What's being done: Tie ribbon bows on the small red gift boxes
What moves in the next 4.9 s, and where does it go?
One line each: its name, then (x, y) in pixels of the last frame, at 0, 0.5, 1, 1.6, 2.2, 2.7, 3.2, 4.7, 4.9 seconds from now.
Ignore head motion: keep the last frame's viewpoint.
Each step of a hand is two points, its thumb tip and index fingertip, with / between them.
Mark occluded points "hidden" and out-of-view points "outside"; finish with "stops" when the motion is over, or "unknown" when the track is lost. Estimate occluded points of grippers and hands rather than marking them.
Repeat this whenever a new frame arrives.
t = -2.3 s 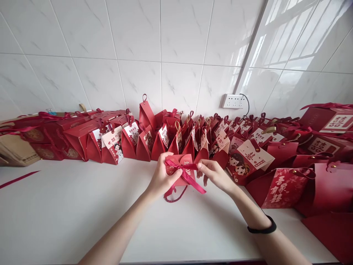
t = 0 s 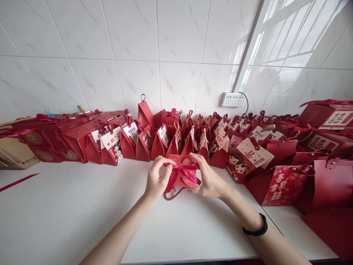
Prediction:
left hand: (171, 165)/(174, 166) (170, 171)/(172, 173) (170, 170)/(170, 170) (174, 167)/(176, 168) (176, 173)/(175, 177) (174, 172)/(174, 173) (174, 173)/(172, 171) (170, 165)/(168, 170) (183, 181)/(182, 184)
right hand: (188, 188)/(189, 154) (188, 189)/(188, 155) (188, 190)/(186, 157) (188, 191)/(186, 158) (188, 192)/(185, 159) (187, 194)/(183, 161) (187, 195)/(183, 161) (186, 186)/(191, 154) (185, 184)/(197, 153)

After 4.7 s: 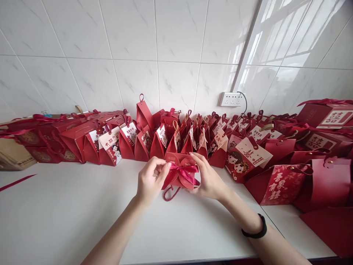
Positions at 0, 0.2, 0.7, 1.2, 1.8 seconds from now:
small red gift box with ribbon bow and red cord handle: (180, 171) (181, 168) (182, 168) (189, 163) (183, 170)
left hand: (169, 165)/(167, 170) (182, 181)/(181, 184) (186, 190)/(188, 194) (177, 176)/(173, 175) (159, 157)/(159, 163)
right hand: (185, 186)/(190, 154) (183, 184)/(196, 152) (182, 185)/(198, 156) (187, 176)/(206, 151) (187, 183)/(197, 152)

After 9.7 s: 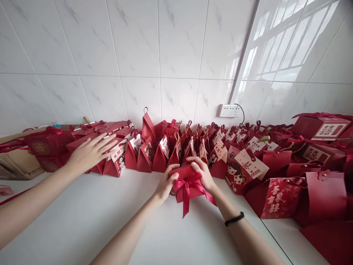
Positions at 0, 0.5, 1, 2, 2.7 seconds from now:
small red gift box with long-tailed ribbon bow: (186, 183) (183, 179) (182, 176) (185, 174) (188, 170)
left hand: (178, 171)/(179, 165) (175, 167)/(175, 162) (171, 167)/(168, 169) (175, 171)/(175, 176) (163, 165)/(167, 161)
right hand: (190, 162)/(185, 162) (190, 175)/(190, 168) (193, 173)/(194, 178) (195, 168)/(197, 175) (190, 181)/(197, 157)

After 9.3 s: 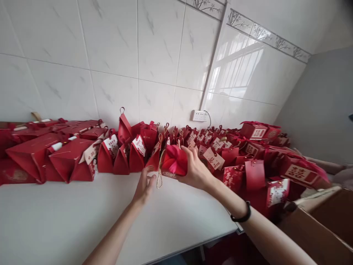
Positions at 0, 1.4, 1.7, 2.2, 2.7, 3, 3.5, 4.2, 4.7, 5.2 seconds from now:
small red gift box with ribbon and gold rope handle: (174, 160) (161, 180) (161, 180) (158, 177) (160, 176) (160, 181) (159, 182) (161, 185) (163, 187) (165, 184)
left hand: (154, 173)/(153, 167) (150, 177)/(154, 165) (162, 181)/(154, 166) (159, 177)/(151, 164) (157, 178)/(152, 161) (155, 177)/(154, 166) (155, 176)/(153, 166) (159, 179)/(157, 180) (154, 174)/(151, 180) (140, 171)/(142, 169)
right hand: (176, 174)/(182, 145) (169, 171)/(173, 173) (169, 172)/(170, 176) (167, 177)/(173, 183) (169, 170)/(175, 176) (170, 172)/(173, 179) (175, 173)/(180, 178) (173, 174)/(175, 178) (177, 171)/(178, 174) (189, 163)/(191, 168)

